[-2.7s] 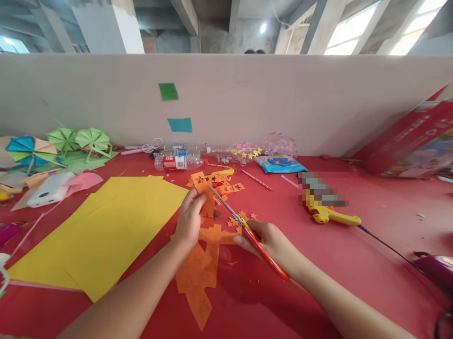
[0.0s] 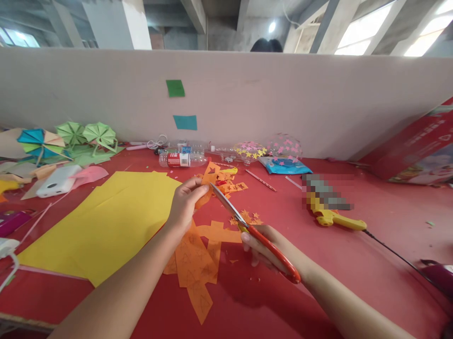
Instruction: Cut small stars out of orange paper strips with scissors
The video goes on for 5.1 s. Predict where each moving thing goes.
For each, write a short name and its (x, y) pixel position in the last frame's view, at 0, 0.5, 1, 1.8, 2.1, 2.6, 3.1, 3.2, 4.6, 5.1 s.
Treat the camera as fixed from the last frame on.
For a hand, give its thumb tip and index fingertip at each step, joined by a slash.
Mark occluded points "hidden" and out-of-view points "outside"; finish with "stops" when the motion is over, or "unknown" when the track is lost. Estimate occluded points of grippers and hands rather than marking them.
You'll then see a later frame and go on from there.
left hand: (208, 186)/(206, 191) (208, 186)/(205, 192) (208, 187)/(205, 193) (205, 185)/(200, 194) (206, 185)/(198, 197) (209, 186)/(203, 200) (211, 188)/(212, 196) (211, 188)/(211, 196) (212, 190)/(211, 197) (211, 190)/(208, 200)

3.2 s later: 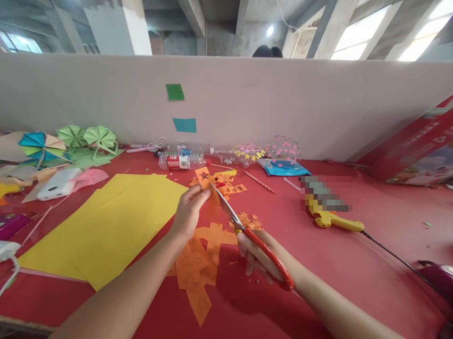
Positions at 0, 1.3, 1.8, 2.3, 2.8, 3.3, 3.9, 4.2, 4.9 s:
red-handled scissors: (244, 229) (243, 231) (245, 231) (246, 231) (247, 229) (247, 229) (247, 229) (246, 229) (252, 223)
right hand: (232, 232)/(246, 255) (230, 232)/(244, 255) (229, 236)/(246, 256) (230, 237)/(248, 255) (231, 233)/(250, 251) (233, 238)/(249, 250) (232, 238)/(249, 252) (232, 236)/(249, 252) (243, 223)/(250, 250)

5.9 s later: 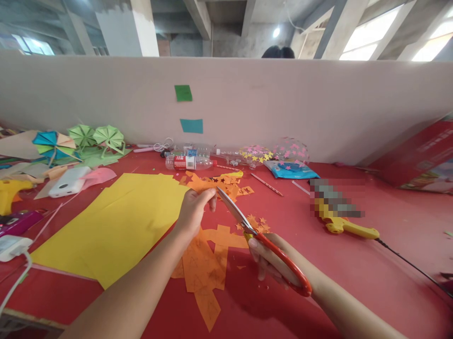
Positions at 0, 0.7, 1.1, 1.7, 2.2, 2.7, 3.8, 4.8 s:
orange paper strip with star cutouts: (205, 186) (203, 184) (209, 187) (215, 190) (216, 190) (216, 190) (209, 188) (204, 181)
left hand: (213, 189)/(212, 208) (213, 189)/(211, 208) (215, 190)/(220, 202) (222, 193)/(224, 212) (223, 194)/(226, 212) (223, 194)/(225, 213) (215, 191)/(215, 209) (212, 188)/(210, 199)
right hand: (243, 238)/(261, 262) (243, 238)/(260, 261) (248, 235)/(259, 260) (247, 237)/(254, 259) (246, 236)/(253, 259) (242, 236)/(251, 261) (237, 238)/(256, 259) (237, 242)/(255, 262)

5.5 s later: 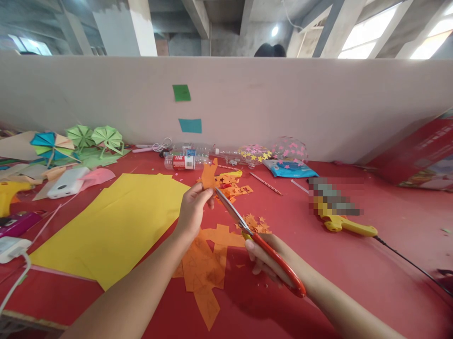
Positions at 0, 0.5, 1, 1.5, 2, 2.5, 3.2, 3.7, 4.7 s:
orange paper strip with star cutouts: (209, 177) (211, 178) (212, 179) (211, 180) (209, 179) (204, 183) (204, 183) (204, 183) (221, 179)
left hand: (212, 189)/(213, 197) (212, 191)/(213, 201) (212, 191)/(209, 203) (211, 192)/(210, 202) (209, 190)/(208, 202) (216, 192)/(218, 205) (216, 194)/(215, 208) (216, 194)/(216, 207) (211, 189)/(211, 202)

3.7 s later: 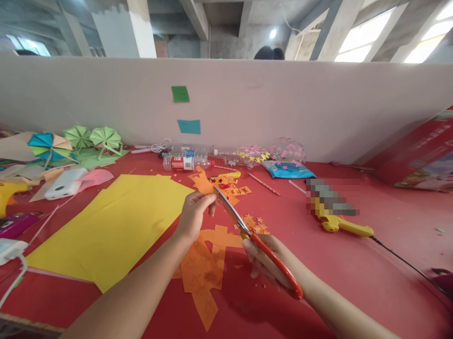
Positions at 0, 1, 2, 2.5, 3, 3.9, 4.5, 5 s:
orange paper strip with star cutouts: (202, 184) (220, 180) (219, 179) (223, 185) (223, 185) (220, 177) stops
left hand: (214, 195)/(214, 208) (210, 190)/(209, 203) (213, 192)/(214, 200) (210, 189)/(210, 195) (209, 189)/(210, 196) (212, 193)/(212, 203) (215, 194)/(214, 205) (215, 194)/(216, 205)

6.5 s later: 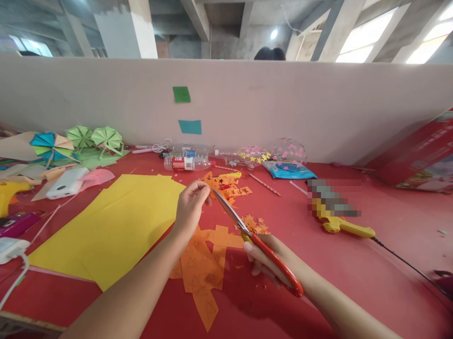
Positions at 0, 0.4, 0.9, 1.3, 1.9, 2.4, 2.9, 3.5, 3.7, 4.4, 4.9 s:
orange paper strip with star cutouts: (211, 185) (211, 183) (212, 183) (212, 183) (211, 183) (214, 184) (215, 195) (215, 196) (215, 196) (228, 187) (231, 192)
left hand: (208, 187)/(209, 196) (210, 189)/(211, 197) (210, 189)/(211, 197) (211, 189)/(211, 198) (211, 189)/(211, 198) (212, 190)/(213, 198) (209, 192)/(209, 200) (209, 190)/(208, 197) (208, 191)/(209, 199) (217, 194)/(216, 204) (216, 195)/(215, 204)
right hand: (237, 246)/(255, 260) (236, 244)/(256, 259) (237, 245)/(257, 258) (236, 243)/(255, 258) (237, 242)/(255, 259) (238, 236)/(256, 258) (237, 241)/(257, 259) (236, 246)/(255, 259) (237, 243)/(256, 260) (240, 240)/(254, 261) (238, 238)/(255, 260)

